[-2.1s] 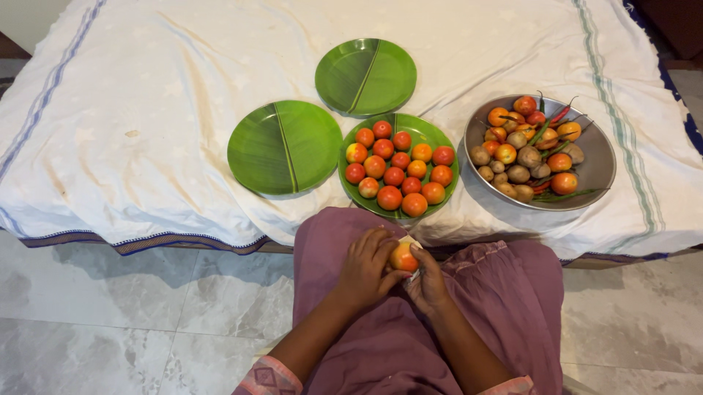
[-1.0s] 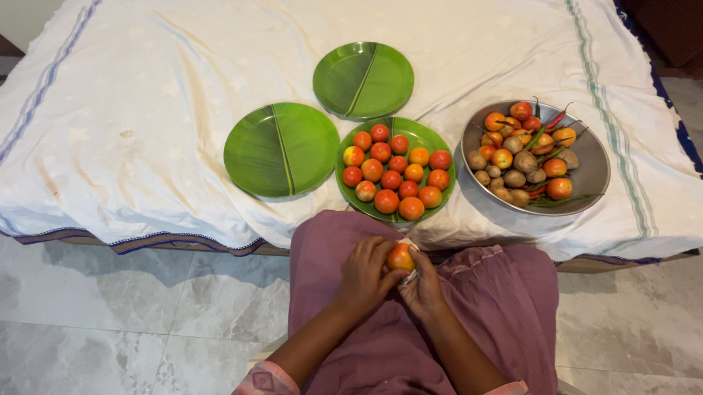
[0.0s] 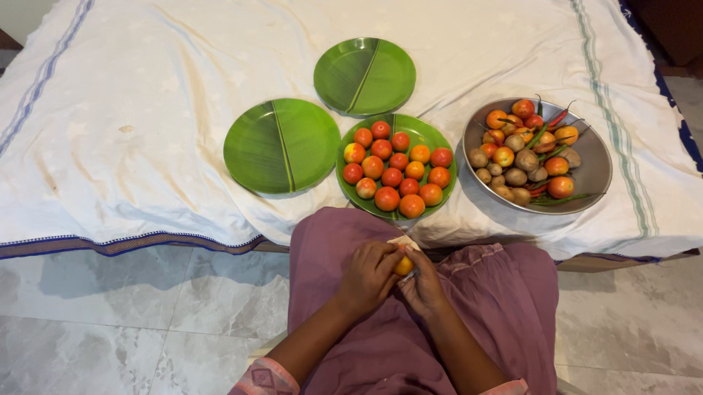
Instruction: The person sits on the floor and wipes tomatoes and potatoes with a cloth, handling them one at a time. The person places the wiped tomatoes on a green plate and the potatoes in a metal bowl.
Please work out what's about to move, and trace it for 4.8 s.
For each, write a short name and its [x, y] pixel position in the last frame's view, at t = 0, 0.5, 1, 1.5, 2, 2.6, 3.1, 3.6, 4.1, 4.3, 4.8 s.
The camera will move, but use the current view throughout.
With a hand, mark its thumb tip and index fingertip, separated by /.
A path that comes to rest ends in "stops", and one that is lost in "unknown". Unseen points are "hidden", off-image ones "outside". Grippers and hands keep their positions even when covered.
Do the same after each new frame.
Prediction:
large orange-red tomato: [403, 263] [400, 253] [396, 255] [398, 248] [394, 243] [415, 177] [424, 111] [411, 116] stops
small white wiping cloth: [405, 242] [410, 243] [408, 243] [409, 259] [411, 253] [468, 243] [472, 237] [475, 234] [476, 231] stops
left hand: [400, 276]/[401, 250] [403, 268]/[393, 238] [402, 272]/[396, 243] [402, 267]/[391, 233] [400, 259]/[385, 227] [415, 190]/[395, 163] [417, 126]/[414, 103] [403, 128]/[402, 108] [416, 134]/[413, 118] [417, 156]/[419, 142] [420, 160]/[421, 146]
right hand: [410, 248]/[397, 243] [420, 242]/[396, 240] [407, 250]/[394, 243] [416, 242]/[395, 240] [418, 245]/[405, 240] [476, 229]/[460, 225] [475, 232]/[462, 228] [480, 226]/[463, 225] [483, 223]/[466, 220] stops

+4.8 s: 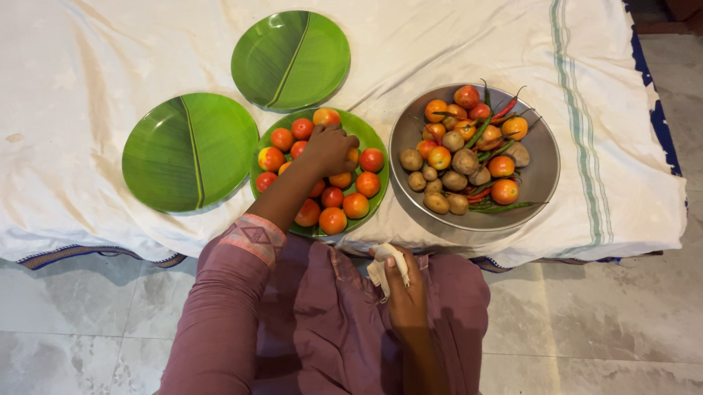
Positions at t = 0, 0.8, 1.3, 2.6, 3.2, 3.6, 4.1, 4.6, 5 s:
yellow-orange tomato: [351, 156] hidden hidden hidden hidden [335, 147] stops
left hand: [351, 166]/[353, 148] [357, 164]/[365, 134] [362, 168]/[380, 152] [368, 167]/[372, 162] [372, 165]/[373, 163] [382, 174]/[384, 153] [365, 210]/[369, 177] [375, 204]/[366, 168] [370, 194]/[361, 173]

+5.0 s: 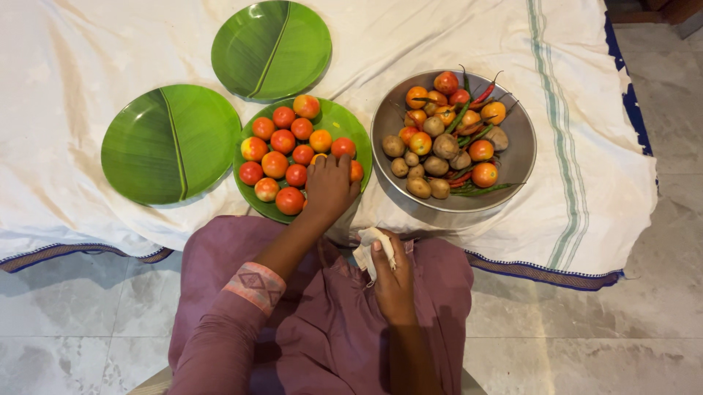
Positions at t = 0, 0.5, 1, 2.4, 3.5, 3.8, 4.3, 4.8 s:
small white wiping cloth: [371, 250] [371, 251] [371, 250] [382, 252] [432, 251] [392, 250] [333, 274] [307, 282]
red tomato with yellow patch: [481, 150] [481, 150] [481, 150] [481, 150] [467, 175] [333, 231] [311, 275] [284, 289]
left hand: [355, 182]/[346, 161] [354, 186]/[352, 159] [350, 161]/[357, 142] [402, 135]/[400, 128] [461, 184]/[475, 152] [334, 243]/[335, 214] [312, 292]/[309, 259] [287, 303]/[285, 271]
right hand: [377, 242]/[366, 233] [377, 242]/[365, 233] [378, 242]/[366, 232] [394, 244]/[382, 229] [452, 245]/[437, 234] [400, 242]/[390, 233] [328, 274]/[323, 254] [289, 289]/[293, 263]

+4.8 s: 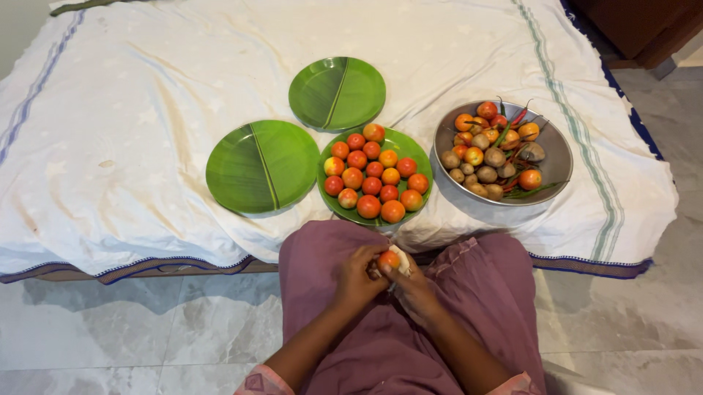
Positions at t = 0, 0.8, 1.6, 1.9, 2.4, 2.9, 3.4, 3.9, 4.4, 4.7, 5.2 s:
small white wiping cloth: [400, 260] [395, 258] [391, 255] [397, 251] [398, 252] [401, 254] [399, 249] stops
left hand: [389, 276]/[386, 248] [385, 270]/[380, 245] [382, 263]/[376, 241] [386, 267]/[378, 249] [387, 269]/[379, 251] [388, 266]/[383, 244] [390, 273]/[384, 249] [388, 271]/[382, 246] [387, 267]/[380, 243] stops
right hand: [388, 265]/[384, 247] [399, 252]/[383, 248] [396, 253]/[383, 243] [393, 254]/[384, 242] [402, 250]/[386, 244] [404, 250]/[389, 244] [401, 251]/[389, 242] [398, 250]/[385, 243] [404, 248]/[389, 247] stops

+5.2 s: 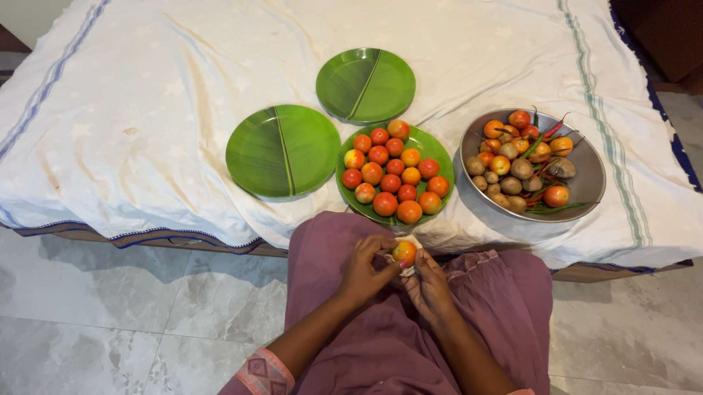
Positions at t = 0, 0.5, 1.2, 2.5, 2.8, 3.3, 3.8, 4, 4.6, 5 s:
right hand: [422, 249]/[406, 247] [424, 250]/[407, 247] [411, 251]/[401, 243] [418, 249]/[406, 243] [396, 262]/[396, 244] [417, 251]/[401, 244] [417, 253]/[401, 245] [410, 254]/[403, 242] [405, 259]/[403, 241] [419, 249]/[405, 247]

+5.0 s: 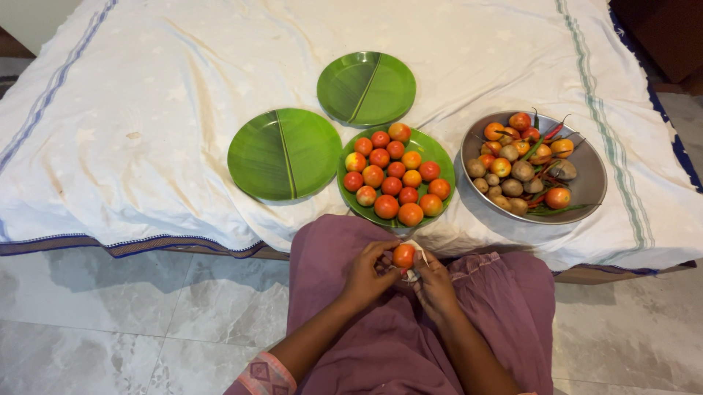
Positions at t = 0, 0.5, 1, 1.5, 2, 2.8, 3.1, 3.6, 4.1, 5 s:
right hand: [420, 252]/[406, 249] [417, 254]/[405, 247] [392, 270]/[402, 248] [411, 257]/[404, 247] [420, 252]/[402, 246] [420, 251]/[407, 246] [412, 255]/[402, 247] [414, 254]/[403, 248] [414, 253]/[404, 245] [398, 264]/[407, 244]

